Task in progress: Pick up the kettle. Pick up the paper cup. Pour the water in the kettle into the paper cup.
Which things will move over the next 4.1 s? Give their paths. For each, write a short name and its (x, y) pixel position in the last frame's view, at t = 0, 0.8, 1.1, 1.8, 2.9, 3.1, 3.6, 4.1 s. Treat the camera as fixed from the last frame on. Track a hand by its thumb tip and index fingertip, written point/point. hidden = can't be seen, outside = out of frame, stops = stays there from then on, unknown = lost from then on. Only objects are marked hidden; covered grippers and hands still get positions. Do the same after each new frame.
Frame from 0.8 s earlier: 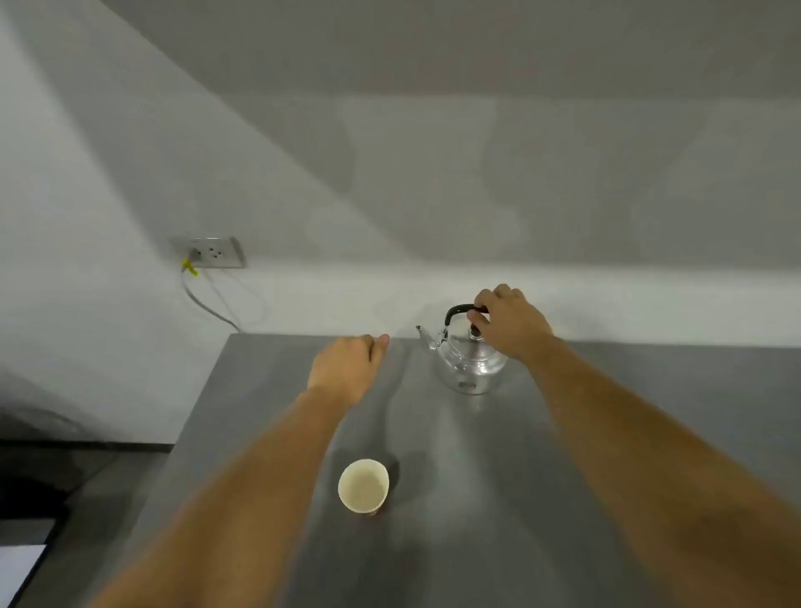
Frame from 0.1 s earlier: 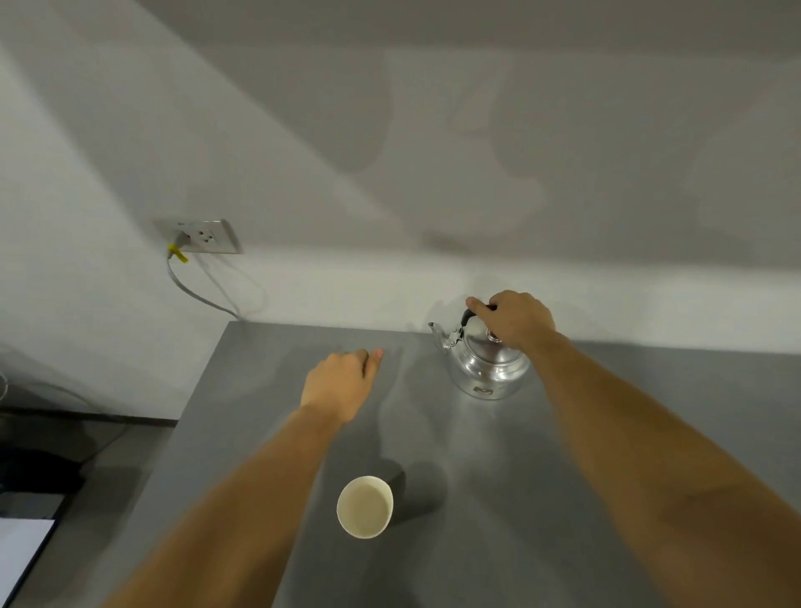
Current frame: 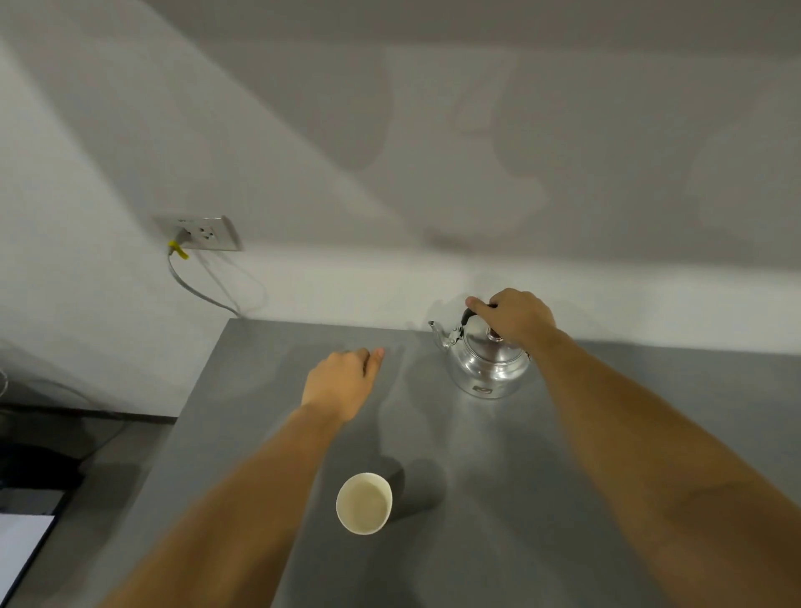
silver metal kettle with black handle: (487, 357) (481, 412) (485, 470) (463, 517) (461, 514) (466, 509) (473, 502) (472, 499)
left hand: (378, 346)/(360, 377) (332, 454)/(339, 476) (368, 526)/(349, 468) (389, 532)/(367, 482) stops
right hand: (470, 298)/(496, 329) (467, 335)/(517, 377) (468, 386)/(497, 420) (423, 445)/(462, 477) (382, 458)/(426, 470) (384, 458)/(421, 471) (378, 460)/(410, 472) (376, 458)/(409, 471)

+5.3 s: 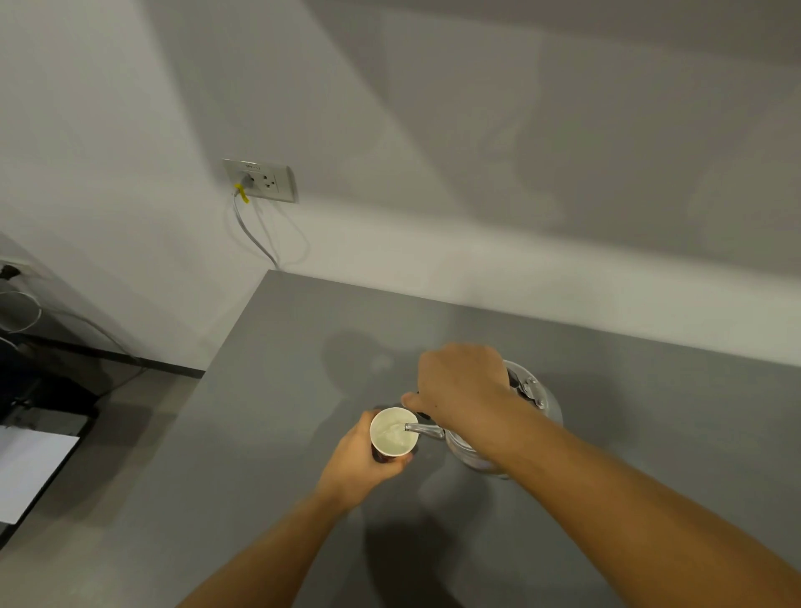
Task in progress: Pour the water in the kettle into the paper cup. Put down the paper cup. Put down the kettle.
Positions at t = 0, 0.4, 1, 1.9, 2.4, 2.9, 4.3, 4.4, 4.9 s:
silver metal kettle with black handle: (501, 421) (502, 420) (501, 419) (502, 419) (501, 422) (494, 440) (536, 347) (532, 334) (518, 318)
left hand: (414, 457)/(401, 413) (414, 458)/(402, 413) (413, 458)/(402, 411) (413, 459)/(402, 414) (414, 457)/(402, 413) (415, 459)/(399, 418) (395, 321)/(400, 341) (402, 311)/(406, 331) (418, 291)/(420, 312)
right hand: (412, 384)/(442, 390) (410, 385)/(437, 386) (406, 386)/(433, 385) (408, 385)/(434, 387) (413, 386)/(437, 390) (430, 387)/(463, 395) (518, 278)/(560, 315) (518, 272)/(559, 295) (507, 263)/(535, 282)

